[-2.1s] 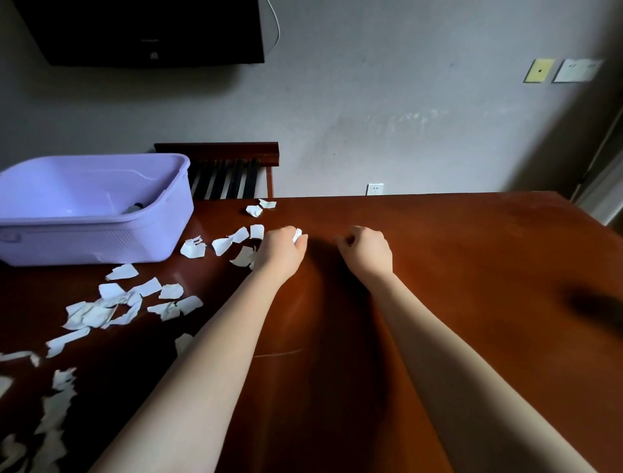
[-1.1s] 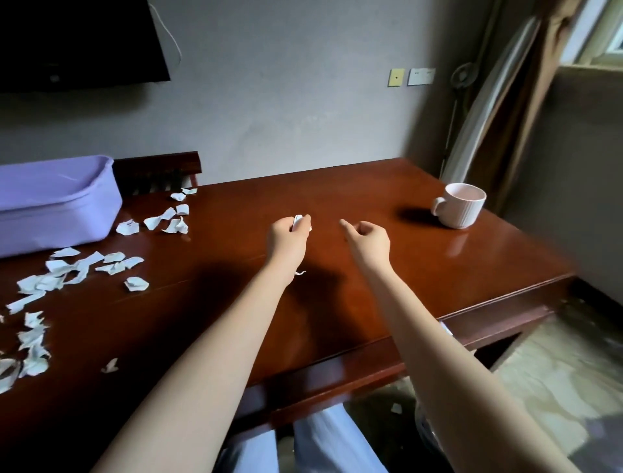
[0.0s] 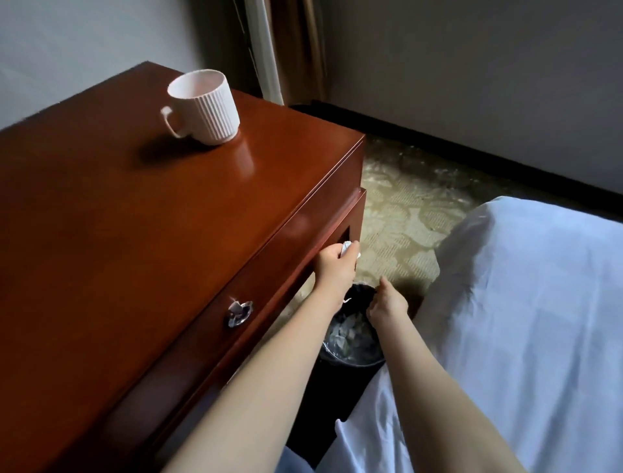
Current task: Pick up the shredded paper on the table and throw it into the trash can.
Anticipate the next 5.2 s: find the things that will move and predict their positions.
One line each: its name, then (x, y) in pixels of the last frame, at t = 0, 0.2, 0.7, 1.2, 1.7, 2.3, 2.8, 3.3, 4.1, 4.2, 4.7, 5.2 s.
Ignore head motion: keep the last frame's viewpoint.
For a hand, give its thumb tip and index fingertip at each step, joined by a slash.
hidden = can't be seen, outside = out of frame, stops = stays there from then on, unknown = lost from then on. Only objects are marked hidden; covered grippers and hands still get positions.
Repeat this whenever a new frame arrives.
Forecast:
bunch of white paper scraps: (348, 250) (345, 260) (353, 277) (355, 314) hidden hidden hidden hidden hidden hidden hidden hidden
left hand: (354, 247)/(345, 262) (352, 258)/(344, 271) (353, 271)/(358, 280) (359, 286)/(356, 295) (346, 284)/(351, 287) (343, 233)/(350, 235) (87, 210)/(94, 210) outside unknown
right hand: (377, 273)/(368, 279) (379, 295)/(371, 303) (379, 308)/(370, 313) (377, 307)/(367, 313) (367, 293)/(359, 295) (373, 230)/(370, 225) (175, 185)/(163, 185) outside outside outside outside outside

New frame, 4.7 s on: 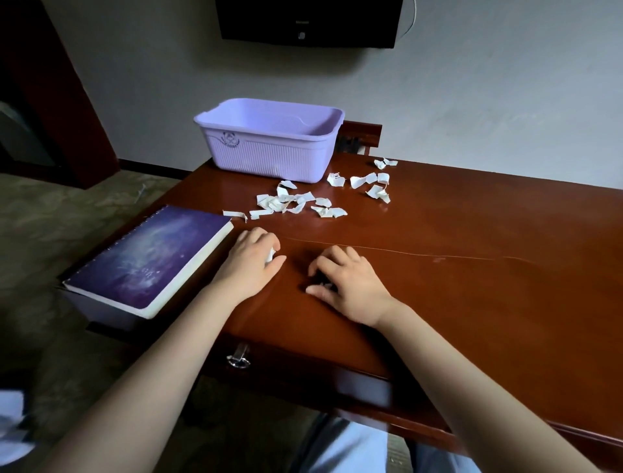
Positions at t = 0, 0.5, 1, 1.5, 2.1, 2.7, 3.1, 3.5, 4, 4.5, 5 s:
bunch of white paper scraps: (270, 256) (280, 232) (287, 220) (287, 220) (285, 220) (426, 231) outside outside outside outside outside
bunch of white paper scraps: (328, 209) (328, 209) (321, 213) (323, 215) (358, 205) (508, 248) outside outside outside outside hidden
left hand: (283, 254)/(276, 249) (288, 227)/(274, 228) (292, 214)/(280, 215) (291, 214)/(281, 214) (289, 214)/(280, 216) (438, 225)/(426, 244) outside outside outside outside outside
right hand: (305, 290)/(311, 273) (319, 227)/(324, 228) (317, 195)/(330, 186) (320, 207)/(330, 202) (347, 197)/(349, 215) (505, 236)/(507, 258) outside outside outside outside outside

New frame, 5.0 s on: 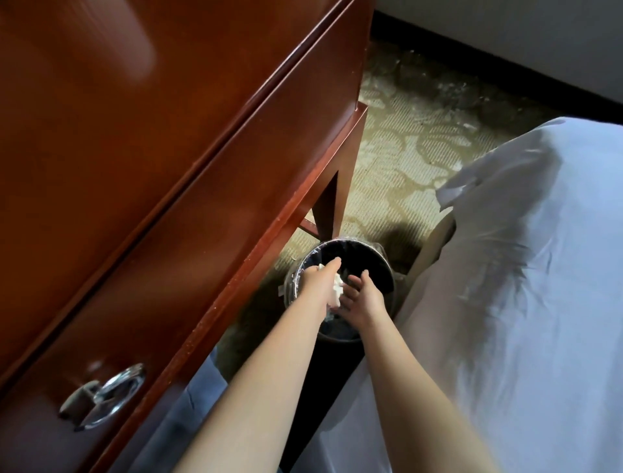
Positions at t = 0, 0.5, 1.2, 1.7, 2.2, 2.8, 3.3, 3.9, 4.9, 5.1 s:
left hand: (341, 259)/(333, 271) (335, 261)/(336, 269) (326, 248)/(334, 260) (188, 74)/(217, 98) unknown
right hand: (361, 272)/(346, 279) (369, 274)/(362, 278) (349, 226)/(350, 226) (338, 110)/(337, 98) unknown

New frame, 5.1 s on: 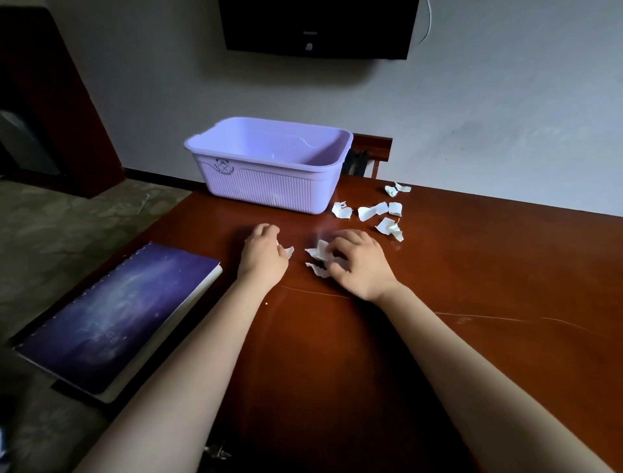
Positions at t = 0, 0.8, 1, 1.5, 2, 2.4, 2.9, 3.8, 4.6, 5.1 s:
bunch of white paper scraps: (286, 251) (286, 248) (289, 249) (276, 241) (281, 276) (304, 274) (337, 271) outside outside outside
bunch of white paper scraps: (322, 257) (334, 249) (346, 242) (364, 245) (341, 258) (341, 258) (393, 270) outside outside outside
left hand: (276, 243)/(273, 231) (287, 242)/(278, 241) (293, 242)/(282, 245) (275, 230)/(271, 251) (277, 277)/(269, 268) (276, 274)/(272, 271) (335, 261)/(337, 284) outside outside outside
right hand: (325, 260)/(325, 246) (331, 248)/(343, 249) (339, 239)/(350, 238) (359, 234)/(365, 241) (337, 247)/(345, 258) (336, 249)/(345, 258) (387, 251)/(387, 264) outside outside outside

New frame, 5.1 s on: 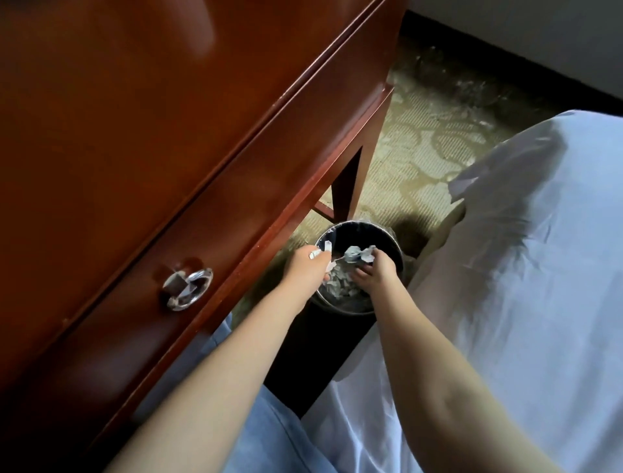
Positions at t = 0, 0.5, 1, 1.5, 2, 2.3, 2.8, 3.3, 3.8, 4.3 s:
bunch of white paper scraps: (322, 254) (355, 258) hidden hidden hidden hidden hidden hidden hidden hidden
left hand: (326, 255)/(324, 262) (359, 237)/(354, 249) (341, 241)/(344, 247) (341, 226)/(350, 227) (127, 40)/(162, 57) unknown
right hand: (368, 248)/(365, 253) (368, 251)/(354, 257) (372, 255)/(363, 256) (369, 210)/(366, 205) (284, 58)/(259, 36) unknown

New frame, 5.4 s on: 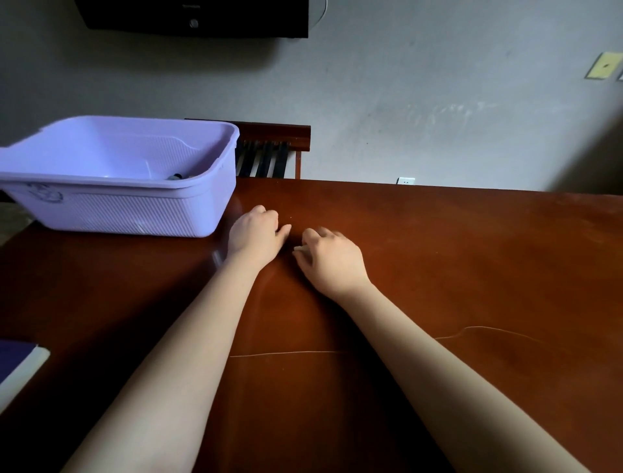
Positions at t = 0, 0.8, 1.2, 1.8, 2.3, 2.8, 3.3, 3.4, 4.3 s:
bunch of white paper scraps: hidden (312, 267) (467, 327) outside outside outside outside outside hidden
bunch of white paper scraps: (301, 251) (399, 259) outside outside outside outside hidden hidden hidden
left hand: (287, 217)/(272, 223) (309, 237)/(305, 264) (489, 296)/(495, 327) outside outside outside outside outside outside
right hand: (295, 244)/(306, 242) (375, 247)/(398, 277) (576, 329)/(603, 388) outside outside outside outside outside outside

